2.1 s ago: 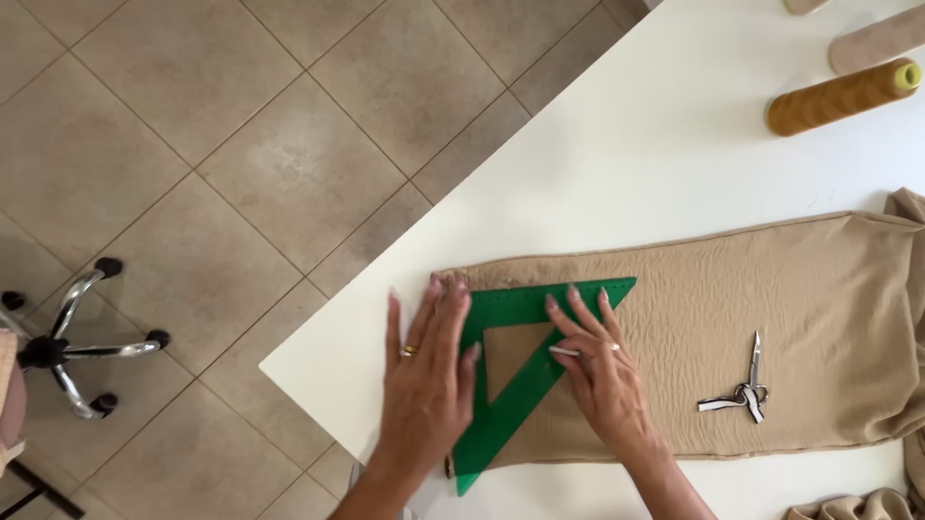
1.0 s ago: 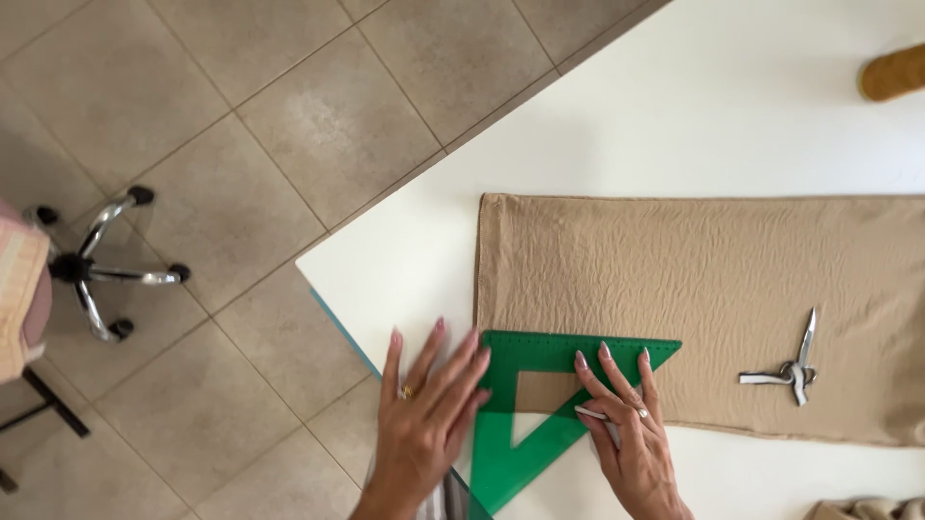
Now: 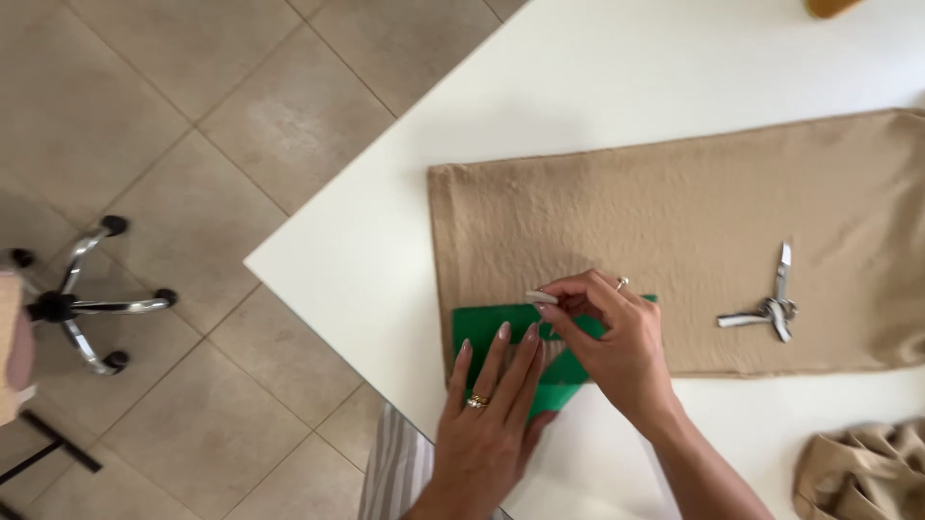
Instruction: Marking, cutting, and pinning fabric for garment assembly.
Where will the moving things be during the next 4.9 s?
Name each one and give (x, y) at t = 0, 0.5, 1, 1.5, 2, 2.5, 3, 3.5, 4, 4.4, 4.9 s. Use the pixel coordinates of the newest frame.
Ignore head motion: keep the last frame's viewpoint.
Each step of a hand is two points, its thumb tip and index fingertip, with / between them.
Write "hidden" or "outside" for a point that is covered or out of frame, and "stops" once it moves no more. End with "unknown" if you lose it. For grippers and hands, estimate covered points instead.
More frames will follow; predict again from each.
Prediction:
green triangular set square: (532, 370) (531, 371) (529, 372) (528, 373) (531, 377) (530, 421) (537, 457) (546, 463) stops
small white tailor's chalk: (542, 298) (526, 301) (518, 288) (523, 294) (571, 320) (564, 399) (569, 434) (577, 440) (573, 444) (562, 399) (533, 390)
left hand: (557, 406)/(541, 345) (554, 399)/(538, 340) (552, 397)/(541, 343) (551, 397)/(539, 342) (551, 398)/(538, 340) (483, 426)/(488, 379) (431, 414)/(461, 381) (442, 455)/(465, 434) (448, 460)/(469, 433) (545, 487)/(541, 435) (546, 456)/(529, 411)
right hand: (541, 307)/(546, 299) (530, 302)/(525, 305) (531, 286)/(523, 285) (535, 295)/(527, 294) (578, 324)/(568, 312) (567, 402)/(560, 393) (571, 435)/(564, 425) (580, 444)/(574, 436) (577, 446)/(572, 437) (560, 403)/(557, 393) (542, 390)/(536, 386)

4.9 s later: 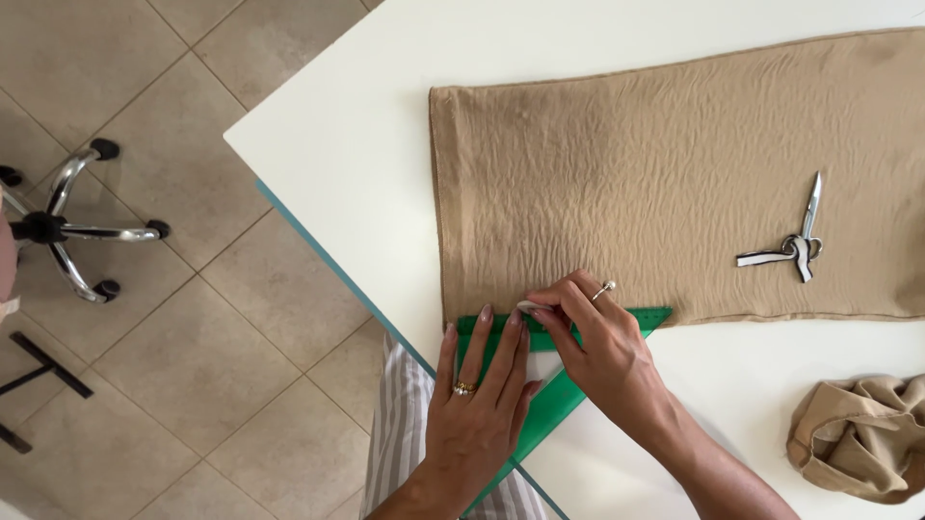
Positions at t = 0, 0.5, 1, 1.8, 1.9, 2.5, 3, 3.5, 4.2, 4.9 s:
green triangular set square: (538, 383) (531, 385) (539, 399) (457, 261) (452, 231) (466, 239) (483, 232) (479, 225) stops
small white tailor's chalk: (530, 308) (521, 304) (617, 340) (655, 377) (609, 365) (530, 412) (533, 401) (531, 394) (537, 233) (533, 228)
left hand: (538, 377)/(524, 330) (521, 386)/(533, 338) (527, 389)/(527, 341) (435, 333)/(413, 311) (435, 302)/(416, 292) (456, 323)/(437, 310) (463, 302)/(460, 274) (515, 257)/(525, 194) (516, 258)/(530, 201) (529, 304)/(546, 253)
right hand: (539, 308)/(533, 304) (532, 310)/(529, 306) (629, 359)/(633, 351) (655, 384)/(675, 381) (613, 375)/(628, 368) (524, 409)/(531, 410) (523, 397)/(533, 397) (520, 392)/(529, 389) (532, 240)/(549, 240) (524, 238)/(539, 235)

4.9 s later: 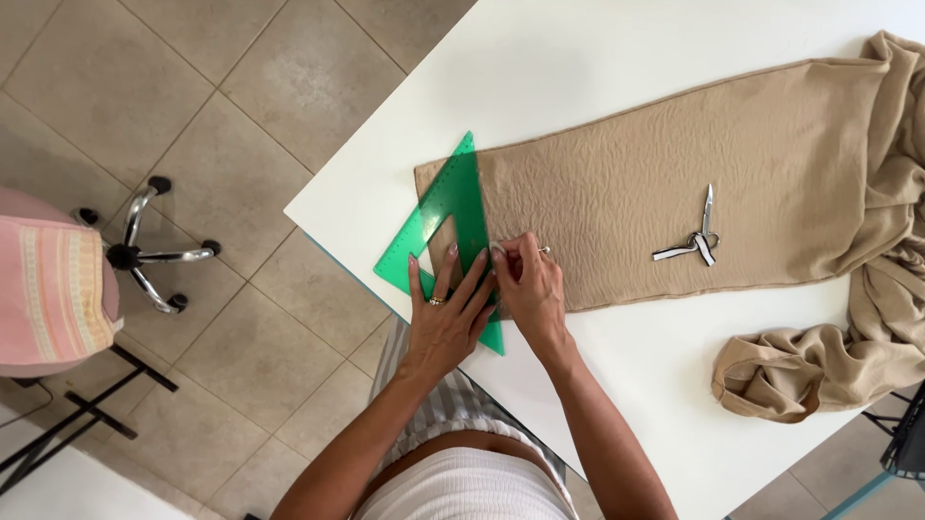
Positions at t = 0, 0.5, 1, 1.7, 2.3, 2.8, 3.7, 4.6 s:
green triangular set square: (454, 251) (453, 248) (453, 250) (454, 256) (454, 249) (454, 253) (420, 249) (422, 247)
small white tailor's chalk: (497, 247) (493, 234) (478, 144) (507, 273) (498, 260) (549, 334) (502, 190) (471, 134)
left hand: (495, 302)/(503, 267) (487, 298)/(497, 270) (484, 299)/(499, 268) (482, 257)/(509, 227) (501, 232)/(520, 214) (498, 236)/(526, 209) (477, 261)/(486, 228) (490, 243)/(491, 207)
right hand: (491, 255)/(502, 251) (487, 241)/(498, 248) (473, 153)/(488, 161) (507, 282)/(515, 267) (499, 279)/(498, 270) (554, 325)/(559, 322) (498, 199)/(506, 188) (467, 147)/(472, 145)

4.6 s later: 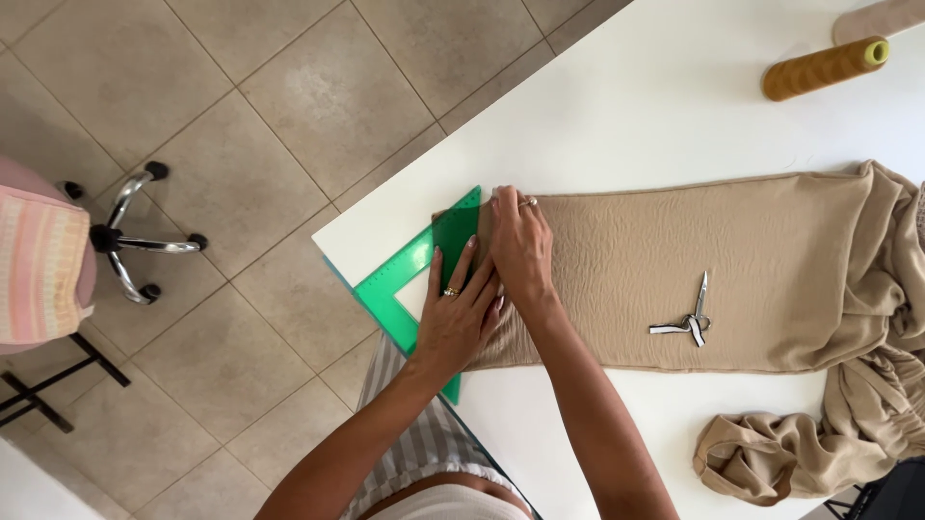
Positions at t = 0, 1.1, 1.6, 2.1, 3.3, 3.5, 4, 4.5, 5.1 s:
small white tailor's chalk: (497, 192) (594, 267) (544, 296) (506, 315) (500, 284) (498, 268) (506, 277) (496, 243) (511, 331)
left hand: (502, 299)/(508, 264) (474, 275)/(486, 239) (475, 343)/(490, 309) (494, 363)/(504, 337) (502, 345)/(505, 322) (501, 346)/(506, 325) (501, 335)/(504, 300) (500, 329)/(506, 307) (475, 295)/(519, 271)
right hand: (492, 204)/(497, 201) (592, 278)/(602, 262) (542, 309)/(554, 304) (504, 325)/(509, 314) (499, 294)/(502, 289) (500, 277)/(502, 272) (504, 280)/(509, 280) (499, 252)/(501, 251) (508, 341)/(518, 332)

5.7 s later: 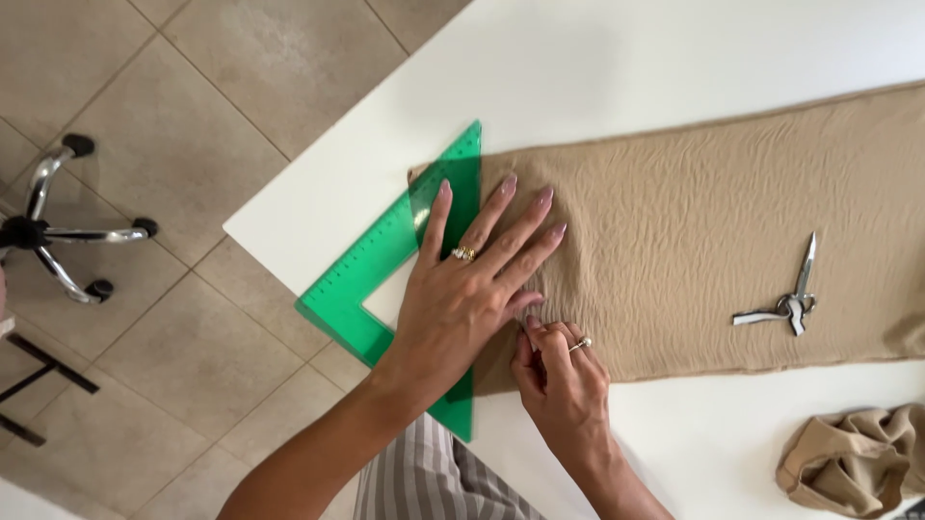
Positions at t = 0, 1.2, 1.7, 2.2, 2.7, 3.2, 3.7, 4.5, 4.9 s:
green triangular set square: (422, 289) (421, 304) (333, 413) (700, 488) (593, 418) (537, 418) (537, 418) (538, 423) (538, 353)
small white tailor's chalk: (526, 324) (642, 401) (688, 408) (753, 480) stops
left hand: (533, 293)/(564, 222) (383, 278)/(273, 224) (199, 434)/(204, 415) (685, 466)/(668, 460) (507, 470)/(515, 426) (426, 465)/(459, 430) (430, 458)/(466, 425) (432, 459)/(465, 426) (424, 411)/(466, 376)
right hand: (527, 337)/(531, 336) (659, 428)/(658, 415) (699, 431)/(706, 423) (775, 507)/(804, 497) (642, 457)/(629, 433) (580, 425)/(573, 405) (577, 425)/(570, 405) (583, 428)/(578, 406) (583, 352)/(578, 334)

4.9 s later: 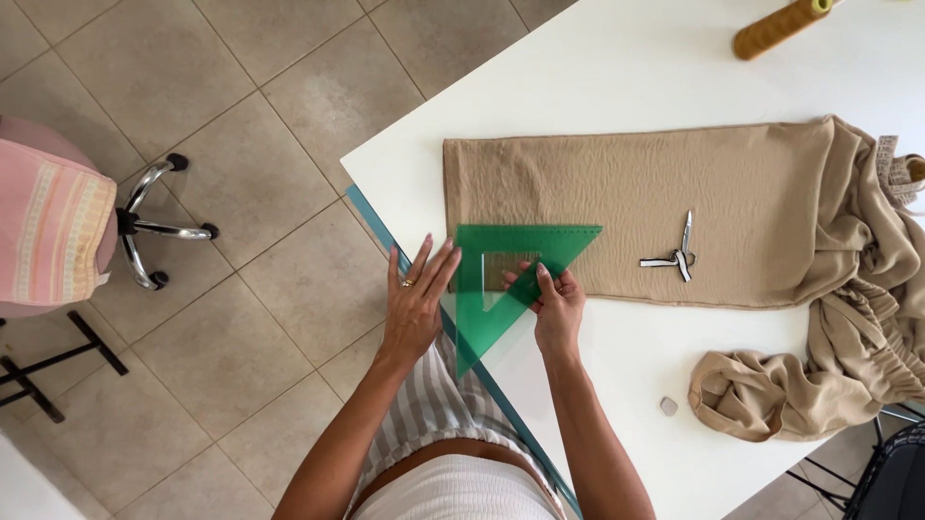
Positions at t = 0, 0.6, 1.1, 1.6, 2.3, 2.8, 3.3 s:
green triangular set square: (510, 277) (507, 277) (508, 278) (511, 268) (509, 239) stops
left hand: (432, 282)/(461, 249) (439, 281)/(465, 251) (442, 279)/(466, 250) (444, 271)/(469, 239) (441, 241)/(466, 208) stops
right hand: (537, 265)/(536, 258) (534, 264)/(534, 258) (534, 261)/(533, 258) (541, 252)/(540, 244) (535, 221)/(536, 215) stops

